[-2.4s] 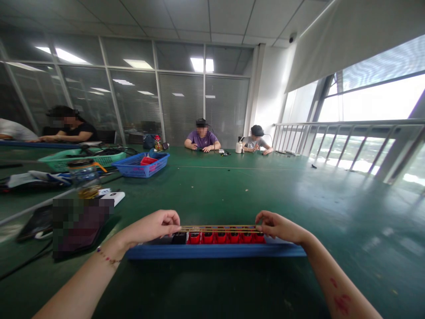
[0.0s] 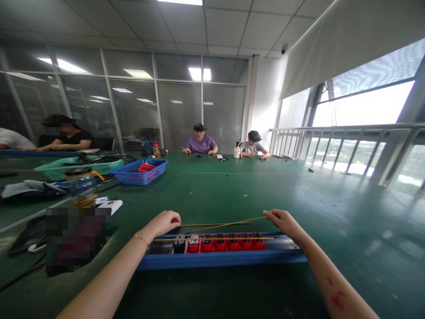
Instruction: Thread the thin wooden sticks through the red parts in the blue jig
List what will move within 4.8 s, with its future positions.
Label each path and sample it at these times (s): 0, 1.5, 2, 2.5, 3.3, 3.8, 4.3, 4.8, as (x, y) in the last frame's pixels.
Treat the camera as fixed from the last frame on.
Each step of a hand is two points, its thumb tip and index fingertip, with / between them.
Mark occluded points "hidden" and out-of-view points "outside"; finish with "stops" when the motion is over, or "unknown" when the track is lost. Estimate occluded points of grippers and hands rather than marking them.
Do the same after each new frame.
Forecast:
thin wooden stick: (214, 225) (212, 226) (212, 226) (211, 226) (214, 218) (213, 220) (218, 227) (218, 233)
thin wooden stick: (224, 224) (212, 227) (206, 227) (211, 228) (214, 218) (213, 221) (219, 228) (218, 234)
thin wooden stick: (214, 238) (220, 238) (216, 217) (211, 225) (214, 218) (213, 222) (219, 229) (219, 235)
left hand: (182, 224)/(180, 227) (184, 239)/(181, 242) (177, 216)/(175, 218) (184, 228)/(185, 226) (181, 222)/(183, 223) (185, 228)/(185, 225) (185, 225)/(185, 229) (183, 233)/(182, 235)
right hand: (266, 213)/(268, 222) (244, 226)/(242, 225) (243, 219)/(243, 223) (245, 227)/(241, 226) (249, 219)/(244, 217) (259, 220)/(253, 218) (255, 223)/(256, 227) (256, 232)/(258, 231)

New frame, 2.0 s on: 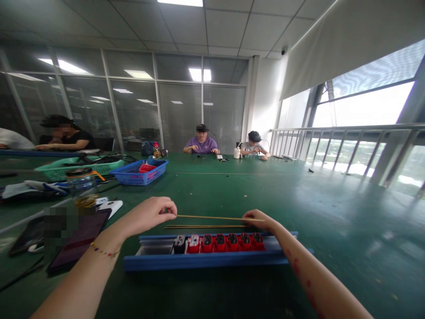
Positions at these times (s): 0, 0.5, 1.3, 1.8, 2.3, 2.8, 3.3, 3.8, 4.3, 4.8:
thin wooden stick: (211, 226) (211, 227) (213, 219) (213, 221) (218, 227) (217, 234) stops
thin wooden stick: (206, 228) (211, 228) (213, 219) (213, 222) (218, 228) (218, 235) (216, 236) stops
thin wooden stick: (216, 218) (211, 226) (214, 219) (213, 223) (219, 230) (219, 236) (217, 236) stops
left hand: (177, 216)/(175, 219) (183, 229)/(184, 226) (181, 223)/(183, 223) (184, 228)/(184, 225) (185, 226)/(184, 230) (183, 233)/(181, 236) (181, 234)/(179, 236) (178, 233)/(174, 239) stops
right hand: (242, 220)/(243, 223) (245, 228)/(240, 226) (248, 219)/(244, 218) (259, 221)/(253, 219) (255, 224)/(255, 227) (256, 233)/(257, 232) (254, 234)/(253, 233) stops

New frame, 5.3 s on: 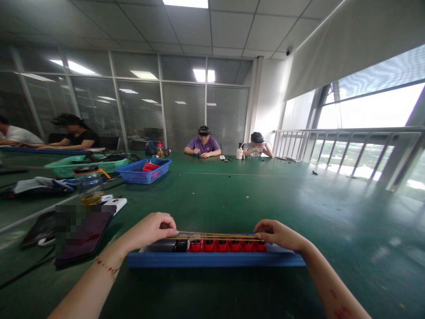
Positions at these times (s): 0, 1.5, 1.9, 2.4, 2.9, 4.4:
thin wooden stick: (216, 233) (211, 220) (211, 222) (213, 223) stops
thin wooden stick: (216, 236) (220, 235) (228, 226) (218, 226) (211, 226) (209, 227)
thin wooden stick: (215, 238) (215, 238) (215, 238) (215, 238) (215, 238) (214, 217)
left hand: (178, 231)/(174, 235) (177, 218)/(178, 221) (174, 224)/(177, 225) (180, 221)/(177, 226) (181, 218)/(176, 226) (174, 215)/(173, 217)
right hand: (257, 236)/(255, 235) (265, 236)/(265, 242) (274, 210)/(272, 222) (255, 221)/(259, 227) (244, 225)/(246, 224) (250, 215)/(252, 220)

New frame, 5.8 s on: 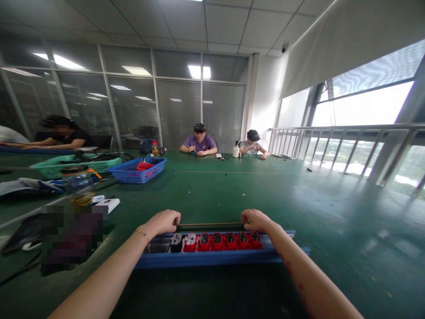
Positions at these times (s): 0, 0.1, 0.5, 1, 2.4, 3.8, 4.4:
thin wooden stick: (211, 225) (212, 220) (212, 217) (213, 232) (213, 234) (211, 233) (224, 217)
thin wooden stick: (211, 224) (212, 220) (212, 217) (214, 233) (212, 236) stops
left hand: (172, 227)/(177, 227) (174, 223)/(177, 224) (178, 219)/(181, 213) (175, 229)/(175, 231) (176, 231)/(174, 233) (173, 224)/(176, 225) (174, 223)/(177, 225)
right hand: (248, 225)/(244, 224) (249, 222)/(245, 220) (252, 218)/(248, 214) (256, 231)/(253, 229) (254, 227)/(254, 226) (253, 232)/(259, 238) (268, 203)/(271, 213)

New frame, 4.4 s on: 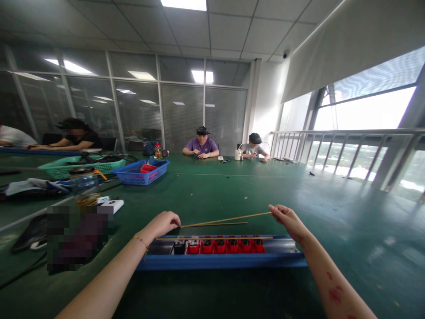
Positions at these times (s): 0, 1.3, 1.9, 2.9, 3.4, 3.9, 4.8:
thin wooden stick: (212, 223) (211, 227) (211, 227) (213, 228) (215, 227) (216, 219) (219, 233)
thin wooden stick: (228, 220) (211, 229) (211, 228) (213, 229) (215, 229) (215, 219) (219, 234)
thin wooden stick: (214, 237) (214, 237) (219, 237) (213, 227) (215, 228) (215, 219) (219, 235)
left hand: (177, 226)/(180, 228) (183, 221)/(183, 224) (179, 235)/(178, 238) (179, 227)/(184, 226) (180, 227)/(184, 228) (190, 217)/(193, 217) (183, 229)/(185, 230)
right hand: (271, 207)/(274, 217) (245, 227)/(242, 226) (245, 227)/(243, 228) (247, 228)/(242, 229) (248, 231)/(246, 229) (247, 225)/(244, 223) (257, 231)/(253, 230)

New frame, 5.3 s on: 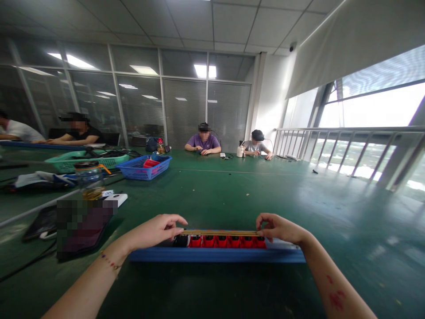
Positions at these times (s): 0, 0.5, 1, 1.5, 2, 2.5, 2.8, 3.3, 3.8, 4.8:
thin wooden stick: (220, 231) (221, 231) (219, 229) (220, 210) (215, 218) stops
thin wooden stick: (220, 232) (221, 233) (219, 232) (220, 232) (222, 232) (227, 218) (228, 217) (217, 220) (214, 221) (210, 221)
thin wooden stick: (220, 234) (221, 236) (218, 235) (218, 235) (218, 235) (218, 235) (218, 235) (218, 235) (218, 235) (214, 209)
left hand: (184, 229)/(187, 225) (184, 230)/(186, 229) (180, 227)/(176, 232) (183, 209)/(183, 211) (182, 221)/(182, 222) (182, 221)/(184, 223) (183, 219)/(185, 222) (184, 222)/(184, 223) (183, 217)/(183, 219) (175, 208)/(175, 210)
right hand: (261, 235)/(259, 230) (261, 233)/(259, 230) (261, 232)/(259, 232) (261, 223)/(256, 211) (268, 235)/(268, 236) (273, 204)/(271, 212) (271, 208)/(270, 216) (250, 221)/(253, 220) (247, 223)/(247, 221) (249, 219)/(247, 219)

